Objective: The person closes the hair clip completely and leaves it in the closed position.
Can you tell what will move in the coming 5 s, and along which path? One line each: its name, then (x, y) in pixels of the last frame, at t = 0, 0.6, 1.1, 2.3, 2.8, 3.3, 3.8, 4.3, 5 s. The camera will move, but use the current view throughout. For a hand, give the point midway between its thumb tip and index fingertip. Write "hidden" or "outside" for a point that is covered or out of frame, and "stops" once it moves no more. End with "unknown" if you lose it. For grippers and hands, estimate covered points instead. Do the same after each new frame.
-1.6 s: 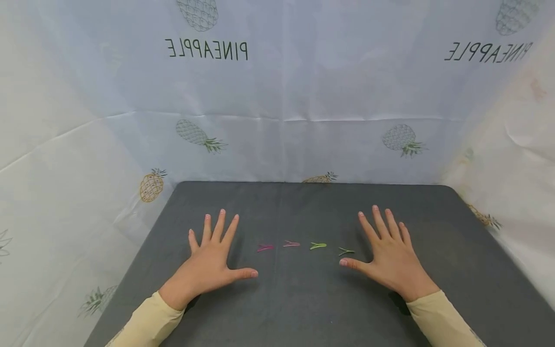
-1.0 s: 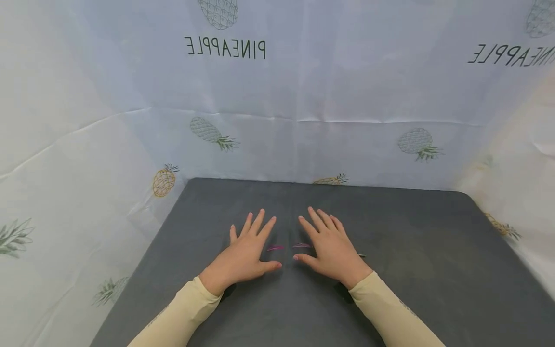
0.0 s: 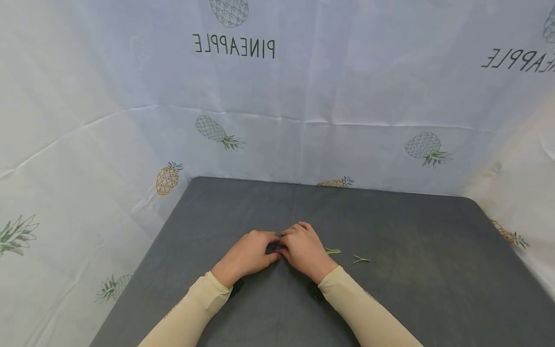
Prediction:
magenta hair clip: (278, 247) (280, 242) (280, 238) stops
right hand: (278, 252) (281, 249) (281, 247) (286, 241) stops

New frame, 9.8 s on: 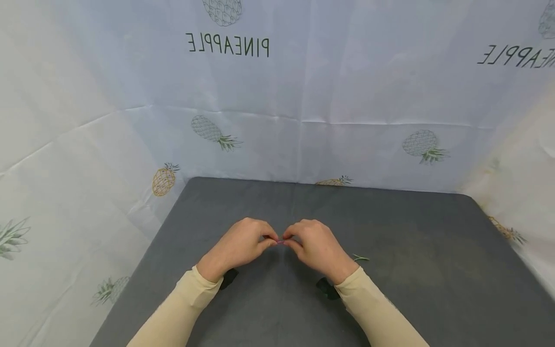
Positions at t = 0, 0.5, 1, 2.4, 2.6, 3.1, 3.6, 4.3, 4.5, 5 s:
left hand: (277, 247) (272, 250) (274, 249) (305, 249) (306, 247) (306, 244) (306, 246) stops
right hand: (283, 246) (299, 247) (308, 250) (310, 248) stops

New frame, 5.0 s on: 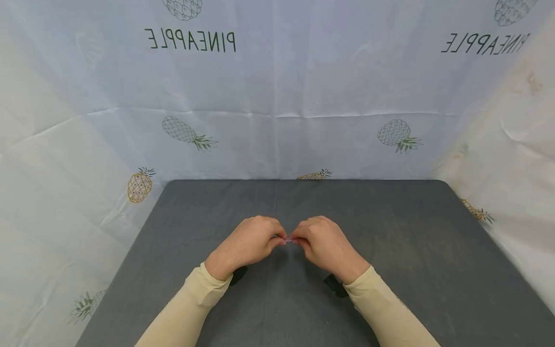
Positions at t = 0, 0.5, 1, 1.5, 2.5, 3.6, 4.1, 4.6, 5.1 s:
right hand: (292, 244) (291, 245) (290, 246) (290, 247) (290, 249) (289, 247) (287, 248) (293, 247) (314, 244)

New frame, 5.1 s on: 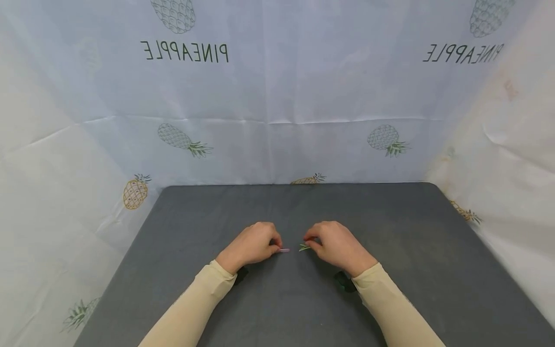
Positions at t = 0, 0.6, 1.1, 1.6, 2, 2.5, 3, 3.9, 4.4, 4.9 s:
lime green hair clip: (305, 248) (306, 246) (307, 246) (307, 246) (309, 241) stops
left hand: (280, 252) (289, 248) (306, 251) (305, 251) (307, 246) (309, 243) (307, 245) stops
right hand: (306, 246) (311, 246) (312, 247) (312, 247) (314, 242) stops

